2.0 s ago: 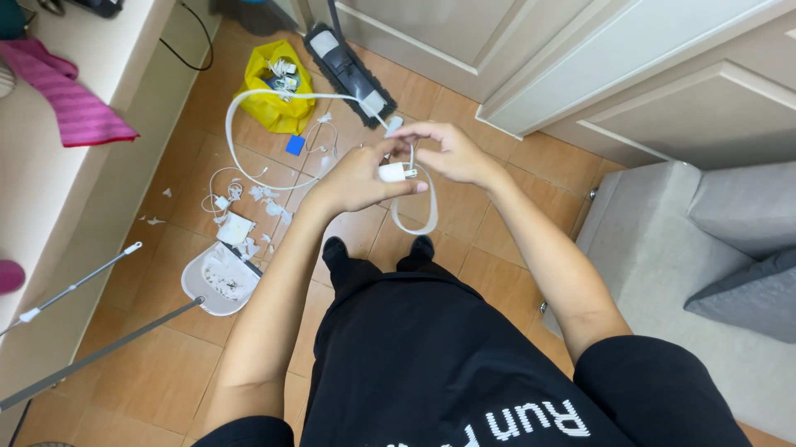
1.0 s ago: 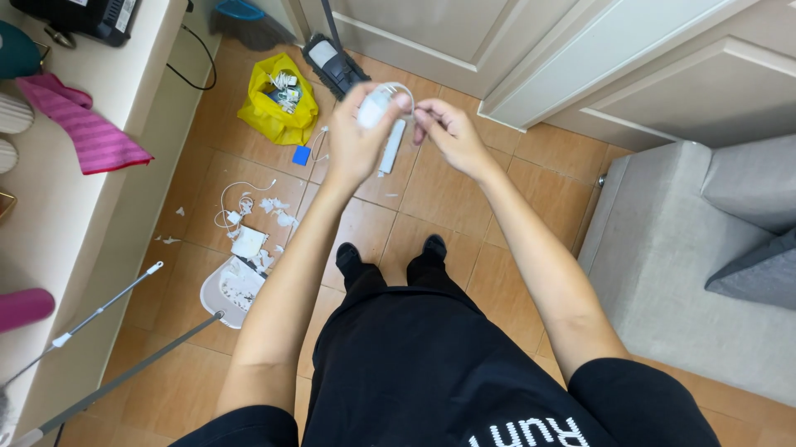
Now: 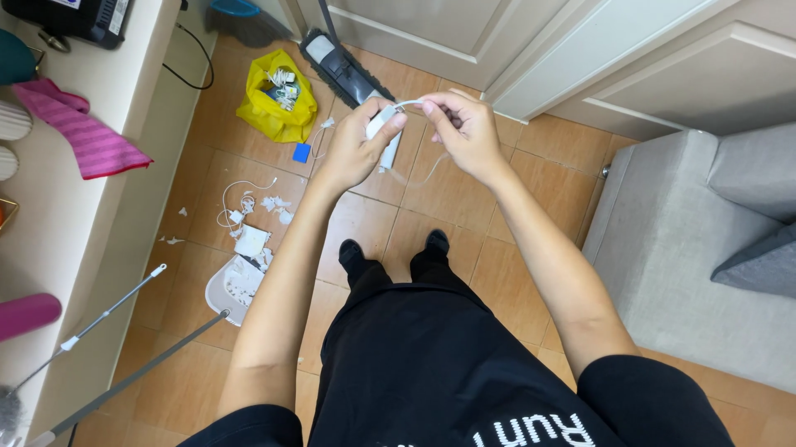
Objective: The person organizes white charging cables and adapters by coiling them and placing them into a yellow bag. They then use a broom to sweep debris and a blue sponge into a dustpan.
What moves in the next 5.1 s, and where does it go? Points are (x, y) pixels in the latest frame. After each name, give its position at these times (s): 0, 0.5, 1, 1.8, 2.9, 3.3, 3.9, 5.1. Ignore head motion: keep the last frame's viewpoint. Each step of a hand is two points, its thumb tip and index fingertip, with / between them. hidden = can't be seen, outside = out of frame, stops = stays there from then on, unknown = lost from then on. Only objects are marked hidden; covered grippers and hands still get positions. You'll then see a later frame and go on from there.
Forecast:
white charger with yellow sticker and cable: (379, 120) (393, 125) (392, 130) (382, 151) (398, 186) (417, 191) (376, 149) (387, 173)
left hand: (404, 120)/(397, 117) (389, 108)/(399, 117) (414, 127)/(406, 126) (378, 123)/(383, 136) (404, 171)/(391, 184) (414, 166)/(406, 173) (394, 140)/(394, 136) (416, 176)/(395, 175)
right hand: (425, 108)/(416, 106) (411, 128)/(405, 116) (428, 113)/(429, 115) (401, 173)/(396, 185) (412, 175)/(414, 175) (420, 172)/(417, 171) (397, 175)/(391, 140) (408, 159)/(405, 159)

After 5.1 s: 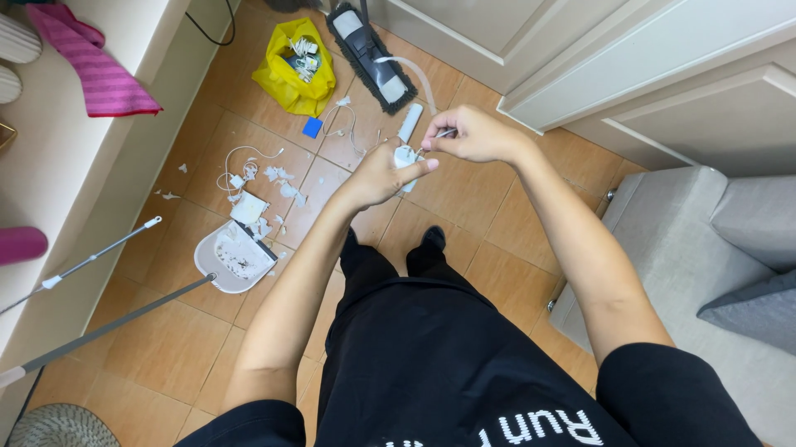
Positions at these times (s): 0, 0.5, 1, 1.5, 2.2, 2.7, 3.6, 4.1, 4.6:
white charger with yellow sticker and cable: (405, 160) (392, 144) (397, 144) (376, 127) (400, 165) (369, 152) (369, 134) (392, 163) (396, 161)
left hand: (435, 167)/(413, 163) (420, 142)/(396, 150) (393, 119)/(390, 136) (385, 105)/(388, 112) (412, 181)/(417, 175) (392, 163)/(377, 150) (360, 117)/(378, 122) (387, 134)/(400, 142) (423, 176)/(402, 159)
right hand: (428, 149)/(424, 149) (421, 138)/(416, 136) (410, 135)/(416, 138) (390, 166)/(389, 176) (419, 149)/(431, 143) (402, 154)/(399, 154) (380, 174)/(375, 184) (418, 173)/(420, 176) (422, 145)/(425, 147)

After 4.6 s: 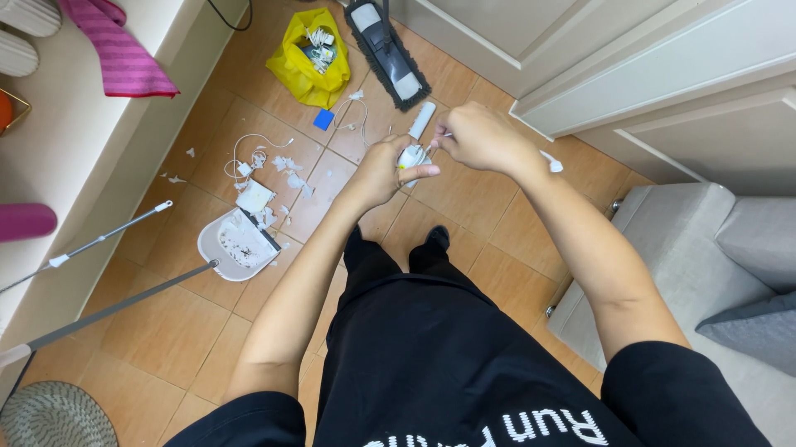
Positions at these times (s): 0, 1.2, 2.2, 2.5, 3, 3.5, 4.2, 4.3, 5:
white charger with yellow sticker and cable: (410, 158) (374, 146) (394, 162) (394, 160) (394, 152) (396, 149) (397, 160) (395, 155) (381, 140)
left hand: (437, 174)/(415, 156) (364, 116)/(389, 133) (391, 119)/(413, 140) (382, 117)/(404, 138) (364, 108)/(402, 128) (379, 111)/(398, 122) (393, 116)/(407, 131) (384, 110)/(405, 126) (370, 99)/(393, 114)
right hand: (438, 143)/(440, 146) (415, 176)/(412, 179) (423, 140)/(416, 138) (419, 151)/(418, 146) (429, 153)/(427, 148) (417, 143)/(414, 136) (420, 140)/(437, 119) (418, 136)/(432, 122) (407, 122)/(419, 119)

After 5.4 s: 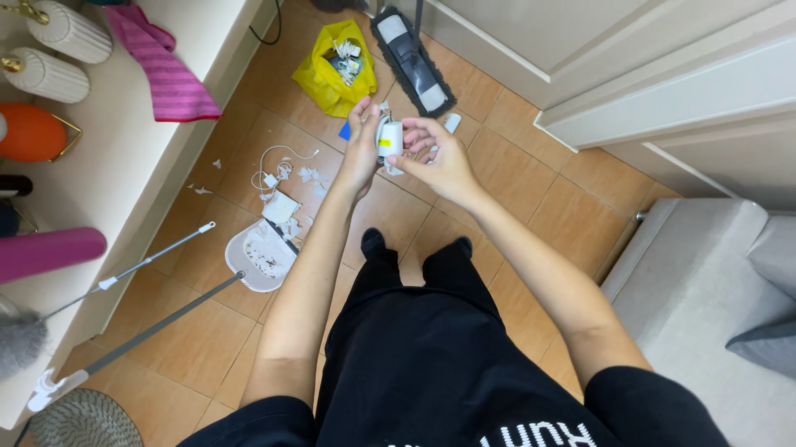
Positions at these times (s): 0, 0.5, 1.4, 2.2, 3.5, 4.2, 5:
white charger with yellow sticker and cable: (389, 139) (388, 125) (382, 103) (368, 56) hidden hidden hidden
white charger with cable: (270, 180) (270, 180) (270, 180) (270, 180) (298, 187) (314, 171) (331, 143)
yellow bag: (337, 70) (337, 70) (337, 70) (342, 68) (327, 91) stops
left hand: (371, 106)/(371, 97) (372, 110)/(377, 101) (366, 129)/(362, 125) (337, 101)/(323, 93) (318, 181)/(313, 171) (323, 177)/(306, 170) (320, 139)/(321, 139)
right hand: (392, 161)/(400, 127) (386, 138)/(385, 118) (380, 100)/(381, 105) (364, 59)/(375, 50) (333, 156)/(326, 156) (363, 136)/(363, 133) (335, 121)/(320, 133)

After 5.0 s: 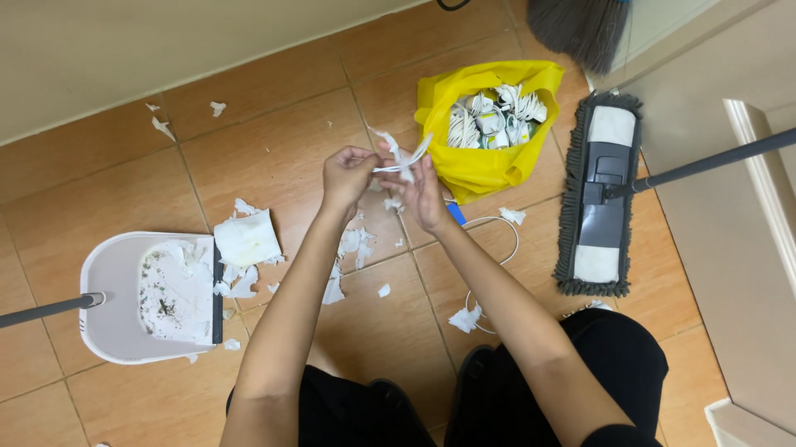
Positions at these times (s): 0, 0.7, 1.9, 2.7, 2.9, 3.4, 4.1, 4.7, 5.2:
white charger with cable: (388, 174) (364, 200) (483, 179) (590, 329) (572, 358) (554, 194) (507, 242) (475, 338) (526, 386)
left hand: (378, 154)/(379, 156) (367, 160)/(379, 154) (396, 186)/(364, 186) (575, 272)/(565, 258) (510, 285)/(505, 289) (540, 310)/(502, 281) (594, 400)/(529, 384) outside unknown
right hand: (427, 153)/(385, 147) (411, 200)/(411, 166) (534, 152)/(521, 151) (639, 198)/(579, 273) (669, 324)/(570, 346) unknown

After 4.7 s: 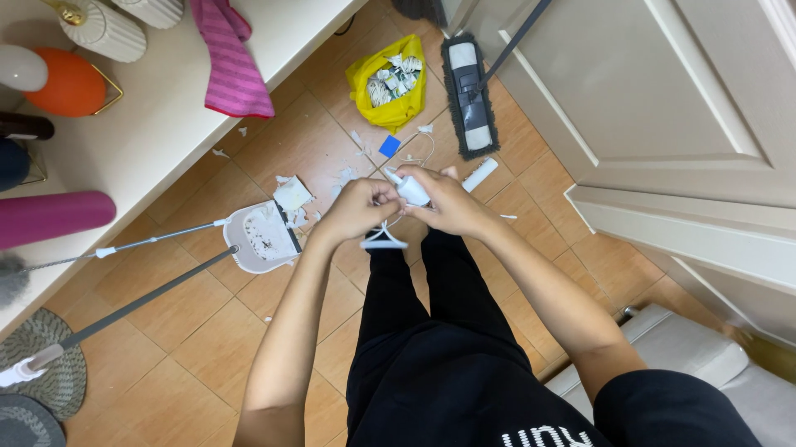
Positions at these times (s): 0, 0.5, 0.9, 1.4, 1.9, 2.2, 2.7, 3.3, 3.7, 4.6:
white charger with cable: (413, 190) (433, 204) (426, 197) (345, 220) (340, 230) (341, 209) (444, 169) (552, 274) (588, 364) (544, 392)
left hand: (401, 204)/(395, 211) (275, 154)/(281, 178) (294, 219)/(294, 215) (317, 233)/(317, 217) (307, 224)/(305, 213) (297, 190)/(306, 198) (419, 203)/(425, 191) (537, 296)/(531, 287) (591, 391)/(593, 374) (570, 397)/(571, 379)
right hand: (404, 210)/(399, 174) (424, 213)/(427, 186) (417, 206)/(418, 181) (340, 221)/(330, 201) (333, 239)/(317, 216) (344, 213)/(330, 184) (445, 173)/(460, 154) (534, 272)/(562, 265) (568, 359)/(585, 340) (557, 402)/(552, 371)

